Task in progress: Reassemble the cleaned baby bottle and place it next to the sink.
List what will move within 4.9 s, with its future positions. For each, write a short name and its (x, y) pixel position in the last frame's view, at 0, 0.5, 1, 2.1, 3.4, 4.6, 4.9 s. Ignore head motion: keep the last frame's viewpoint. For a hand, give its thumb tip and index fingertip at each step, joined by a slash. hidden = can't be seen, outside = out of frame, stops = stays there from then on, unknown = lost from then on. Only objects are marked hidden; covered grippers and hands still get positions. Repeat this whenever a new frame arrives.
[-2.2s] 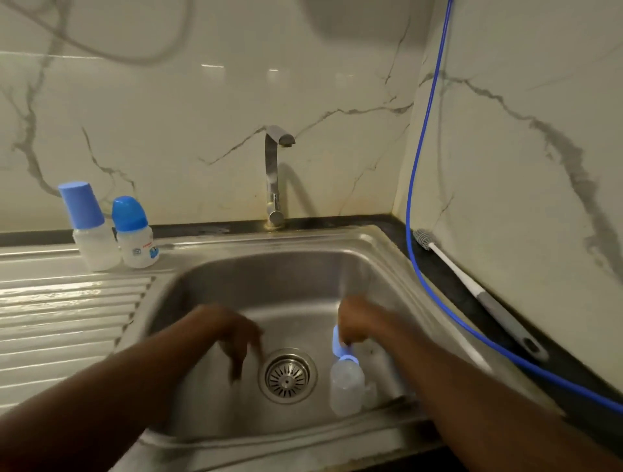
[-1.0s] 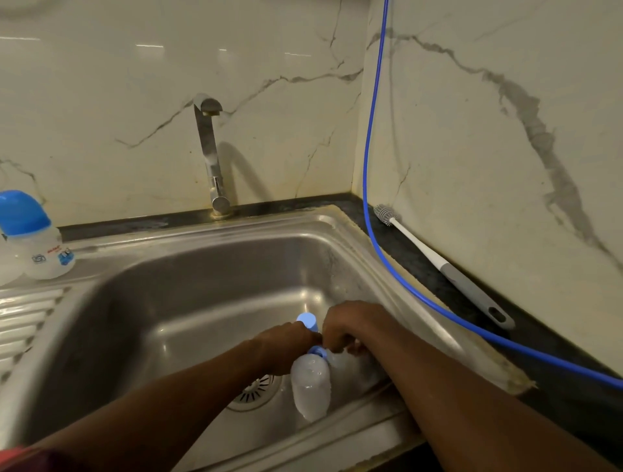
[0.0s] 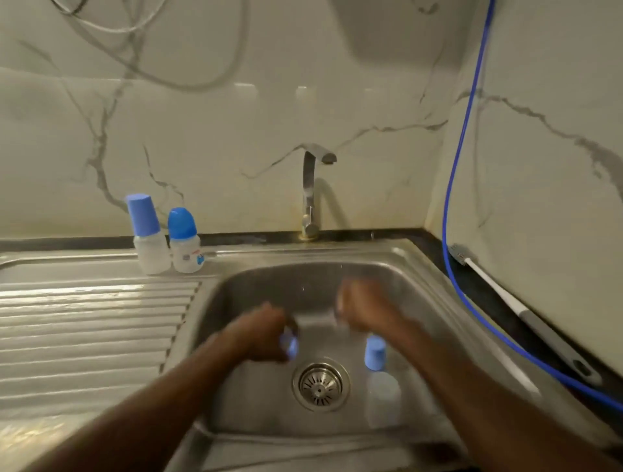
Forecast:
blue screw collar ring: (290, 345) (296, 312) (301, 280) (306, 279) (312, 279) (368, 243) (368, 264)
clear silicone nipple: (337, 316) (337, 312) (320, 289) hidden (299, 280) (364, 228) (361, 250)
left hand: (298, 340)/(303, 331) (299, 321)/(304, 306) (300, 286)/(300, 269) (296, 287)/(300, 281) (291, 281)/(292, 280) (308, 339)/(302, 296) (316, 350)/(318, 312)
right hand: (338, 295)/(348, 299) (329, 304)/(344, 309) (314, 290)/(326, 287) (300, 289)/(313, 269) (308, 288)/(307, 266) (353, 252)/(362, 242) (353, 266)/(359, 254)

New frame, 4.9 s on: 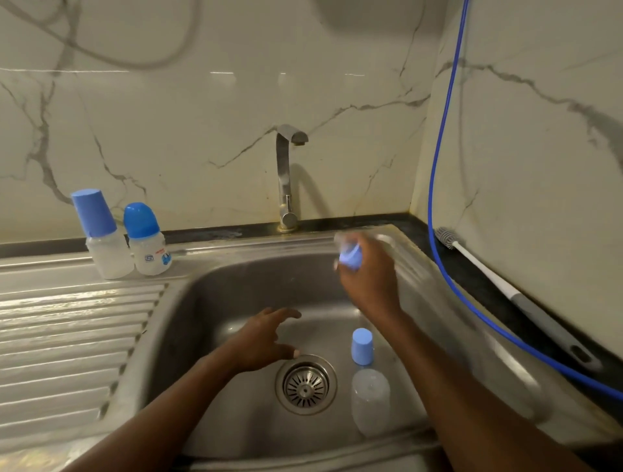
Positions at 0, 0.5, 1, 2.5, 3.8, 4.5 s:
blue screw collar ring: (350, 256) (351, 271) (355, 270) (314, 271) (316, 292) (304, 280)
clear silicone nipple: (343, 241) (345, 258) (350, 259) (330, 271) hidden (321, 280)
clear baby bottle body: (371, 401) (371, 401) (371, 401) (264, 282) (280, 290) (270, 285)
left hand: (299, 351)/(301, 310) (308, 366)/(315, 327) (373, 425)/(397, 365) (254, 285)/(254, 265) (271, 289)/(275, 272) (261, 283)/(265, 268)
right hand: (335, 259)/(341, 245) (334, 270)/(346, 260) (339, 273)/(346, 268) (312, 286)/(309, 260) (314, 265)/(312, 296) (299, 294)/(301, 269)

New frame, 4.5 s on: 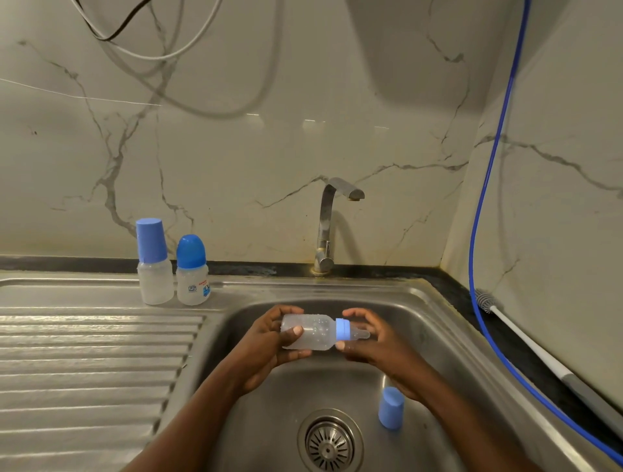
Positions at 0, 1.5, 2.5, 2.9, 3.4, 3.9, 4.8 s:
blue screw collar ring: (343, 331) (355, 331) (301, 274) (321, 321) (325, 324) (325, 325) (317, 336)
clear silicone nipple: (360, 333) hidden hidden (337, 322) (335, 324) hidden hidden
clear baby bottle body: (309, 332) (321, 327) (273, 282) (293, 319) (296, 321) (297, 323) (304, 348)
tall blue bottle cap: (391, 408) (391, 408) (384, 280) (360, 328) (354, 326) (348, 328) (334, 321)
left hand: (299, 329)/(303, 313) (317, 333)/(316, 310) (268, 287)/(265, 277) (278, 302)/(285, 303) (283, 304)/(291, 305) (289, 306)/(294, 307) (316, 369)/(297, 340)
right hand: (338, 345)/(340, 319) (348, 345)/(347, 318) (378, 296)/(386, 278) (362, 345)/(361, 321) (354, 337)/(355, 315) (347, 340)/(347, 315) (338, 323)/(339, 299)

